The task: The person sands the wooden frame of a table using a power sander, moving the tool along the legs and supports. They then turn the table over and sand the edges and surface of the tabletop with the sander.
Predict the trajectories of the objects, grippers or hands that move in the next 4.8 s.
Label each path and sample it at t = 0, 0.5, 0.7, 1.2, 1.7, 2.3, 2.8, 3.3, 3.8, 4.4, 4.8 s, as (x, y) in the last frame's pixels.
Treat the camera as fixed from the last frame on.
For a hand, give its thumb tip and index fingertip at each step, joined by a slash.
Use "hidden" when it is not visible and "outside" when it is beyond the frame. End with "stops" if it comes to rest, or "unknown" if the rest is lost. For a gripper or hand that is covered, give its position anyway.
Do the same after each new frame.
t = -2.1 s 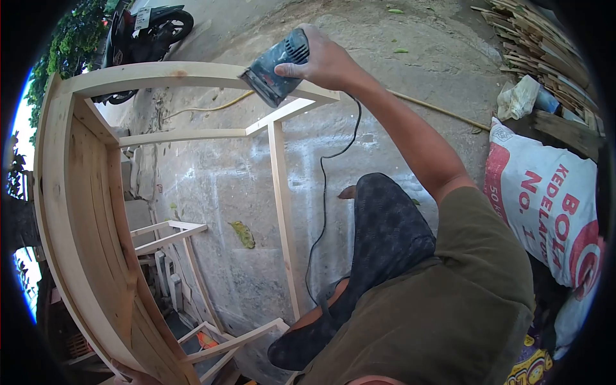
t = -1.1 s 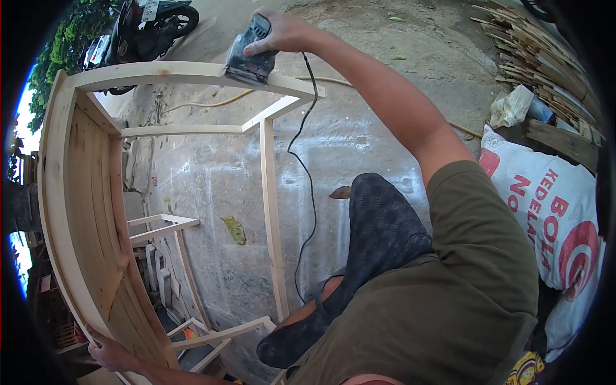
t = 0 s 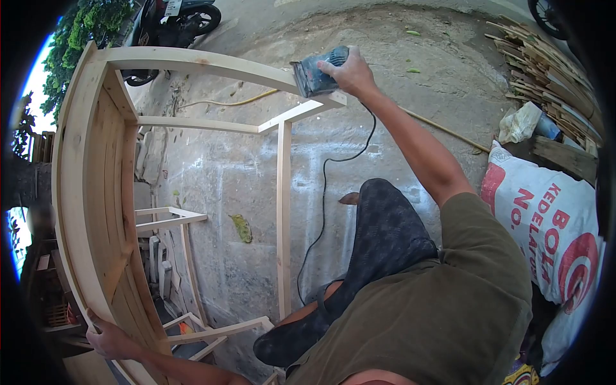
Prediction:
blue corded power sander: (319, 73) (135, 53) (208, 50) (342, 92) (162, 51) (135, 33) (113, 32) (120, 38) (102, 52) (104, 48) (108, 42)
unfinished pine table: (106, 197) (93, 226) (94, 230) (93, 229) (89, 230) (88, 228) (84, 227) (84, 235) (86, 259) (86, 265) (87, 266)
left hand: (88, 308)/(92, 330) (89, 309)/(93, 330) (86, 302)/(87, 322) (83, 297)/(86, 318) (87, 306)/(92, 326) (92, 311)/(95, 332) (92, 315)/(96, 335) (93, 315)/(97, 336) (93, 318)/(97, 338) (95, 320)/(99, 340) (98, 325)/(103, 344)
right hand: (319, 66)/(348, 54) (126, 55)/(144, 4) (208, 53)/(216, 10) (345, 97)/(355, 70) (156, 50)/(172, 1) (121, 35)/outside (96, 34)/outside (105, 27)/(130, 17) (76, 45)/outside (79, 37)/outside (86, 27)/outside

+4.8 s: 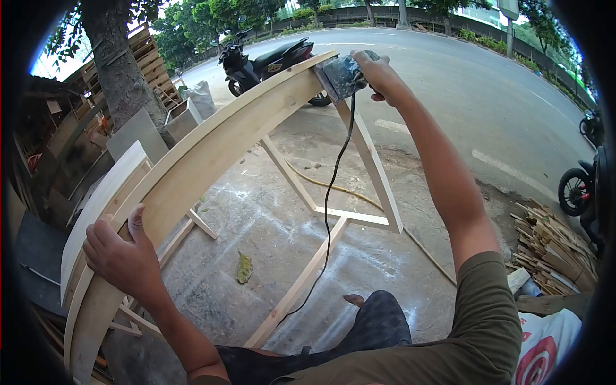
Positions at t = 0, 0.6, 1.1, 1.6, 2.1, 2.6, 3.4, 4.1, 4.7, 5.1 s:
blue corded power sander: (343, 75) (338, 88) (379, 108) (362, 73) (351, 81) (348, 93) (354, 84) (353, 79) (301, 110) (341, 76)
unfinished pine table: (197, 164) (202, 168) (220, 170) (224, 153) (215, 156) (214, 159) (218, 156) (225, 154) (206, 157) (217, 141)
left hand: (137, 206)/(108, 221) (140, 213)/(109, 226) (144, 223)/(113, 236) (139, 216)/(109, 230) (137, 211)/(108, 226) (139, 216)/(110, 231) (144, 219)/(112, 235) (144, 215)/(109, 231) (138, 207)/(106, 223) (137, 208)/(105, 220)
right hand: (355, 55)/(381, 65) (347, 69)/(384, 77) (390, 90)/(407, 104) (371, 52)/(390, 65) (363, 61)/(385, 73) (361, 77)/(393, 83) (368, 67)/(392, 71) (365, 57)/(376, 73) (291, 116)/(338, 111) (349, 54)/(377, 64)

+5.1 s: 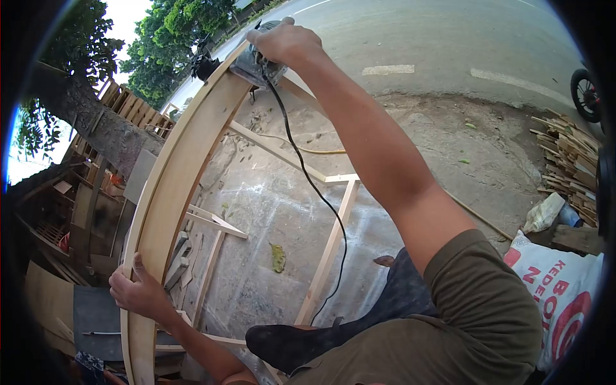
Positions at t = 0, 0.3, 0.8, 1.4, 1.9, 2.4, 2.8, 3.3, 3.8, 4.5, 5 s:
blue corded power sander: (258, 60) (287, 69) (392, 159) (340, 99) (220, 115) (145, 221) (239, 76) (243, 68) (183, 161) (163, 259) (133, 337)
unfinished pine table: (178, 173) (179, 164) (166, 177) (160, 195) (157, 218) (149, 243) (154, 218) (145, 236) (137, 307) (156, 305) (137, 311)
left hand: (137, 253)/(122, 270) (133, 247)/(119, 262) (126, 234)/(114, 248) (131, 244)/(118, 261) (133, 247)/(121, 263) (118, 252)/(119, 258) (134, 243)/(118, 259) (133, 241)/(120, 261) (132, 243)/(120, 258) outside outside
right hand: (250, 37)/(293, 28) (285, 55)/(321, 44) (397, 164)/(414, 147) (344, 97)/(355, 71) (222, 119)/(215, 70) (156, 231)/(134, 186) (234, 75)/(241, 33) (233, 48)/(253, 48) (183, 179)/(191, 125) (180, 259)/(135, 243) (140, 339)/(112, 327)

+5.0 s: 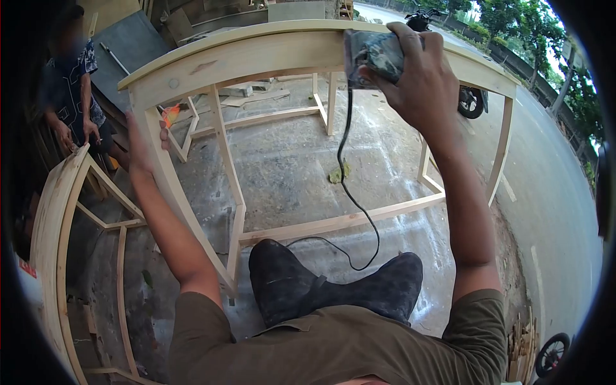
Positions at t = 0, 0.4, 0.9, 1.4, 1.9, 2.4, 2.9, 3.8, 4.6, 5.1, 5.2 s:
blue corded power sander: (375, 58) (226, 42) (384, 40) (266, 30) (360, 35) (349, 36) (408, 45) (181, 68) (487, 95) (442, 94) (436, 90)
unfinished pine table: (294, 53) (337, 43) (314, 46) (352, 38) (312, 42) (296, 43) (287, 46) (339, 42) (317, 62) (365, 66) (363, 65)
left hand: (127, 111)/(158, 118) (135, 93)/(162, 100) (138, 92)/(164, 101) (139, 88)/(165, 100) (136, 91)/(162, 100) (136, 90)/(167, 104) (134, 92)/(165, 105) (136, 91)/(156, 95) (131, 133)/(144, 145) (365, 51)/(323, 34) (361, 48)/(323, 32)
right hand: (372, 69)/(393, 29) (242, 51)/(247, 17) (384, 47)/(405, 16) (289, 36)/(285, 11) (367, 49)/(378, 10) (347, 51)/(361, 5) (405, 55)/(423, 19) (141, 77)/(142, 55) (484, 103)/(506, 79) (441, 118)/(465, 71) (434, 120)/(461, 69)

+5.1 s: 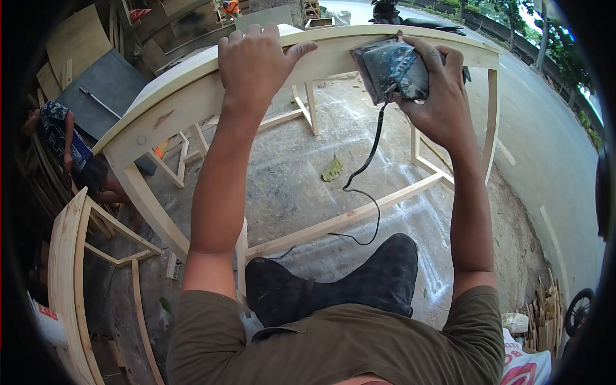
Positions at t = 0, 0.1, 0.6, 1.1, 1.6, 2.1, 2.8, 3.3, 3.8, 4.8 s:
blue corded power sander: (393, 70) (385, 68) (329, 75) (315, 79) (306, 82) (275, 84) (300, 70) (456, 61) (458, 61) (477, 65)
unfinished pine table: (313, 63) (310, 62) (271, 73) (255, 81) (254, 80) (243, 81) (251, 70) (338, 53) (342, 52) (356, 55)
left hand: (308, 49)/(266, 43) (303, 47)/(265, 41) (241, 62)/(233, 48) (233, 69)/(224, 62) (230, 70)/(222, 63) (223, 69)/(225, 52) (225, 42)/(223, 53) (267, 66)/(221, 54) (265, 50)/(225, 53) (244, 48)/(223, 60)
right hand: (399, 95)/(411, 40) (391, 99)/(406, 39) (335, 105)/(352, 38) (326, 106)/(331, 38) (317, 107)/(325, 41) (284, 118)/(292, 49) (307, 93)/(325, 39) (458, 74)/(480, 45) (467, 74)/(474, 42) (493, 55)/(504, 63)

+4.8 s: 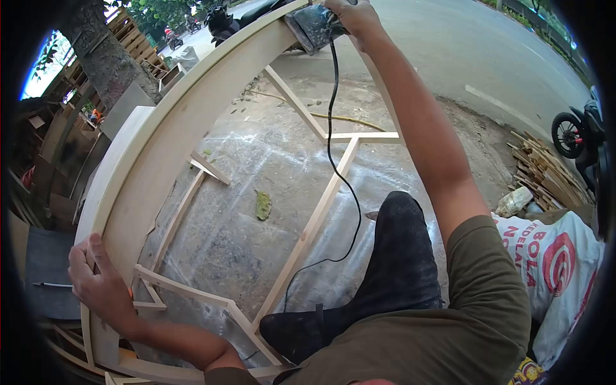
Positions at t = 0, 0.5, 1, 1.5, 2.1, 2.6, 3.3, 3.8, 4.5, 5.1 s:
blue corded power sander: (314, 26) (343, 8) outside outside (408, 107) (407, 124) (395, 108) (353, 15) (341, 8) (338, 1)
unfinished pine table: (178, 135) (267, 28) (281, 11) (297, 2) (326, 4) (323, 16) (317, 20) (317, 1) outside outside
left hand: (89, 235)/(90, 250) (236, 50)/(237, 37) (277, 17)/(271, 14) (296, 0)/(283, 2) outside outside outside (329, 2)/outside (340, 3)/outside outside
right hand: (323, 3)/(343, 0) (351, 13)/(369, 3) outside outside (409, 104)/(423, 110) (406, 119)/(403, 121) (395, 103)/(391, 110) (359, 14)/(347, 22) (342, 5)/(337, 16) outside/(332, 9)

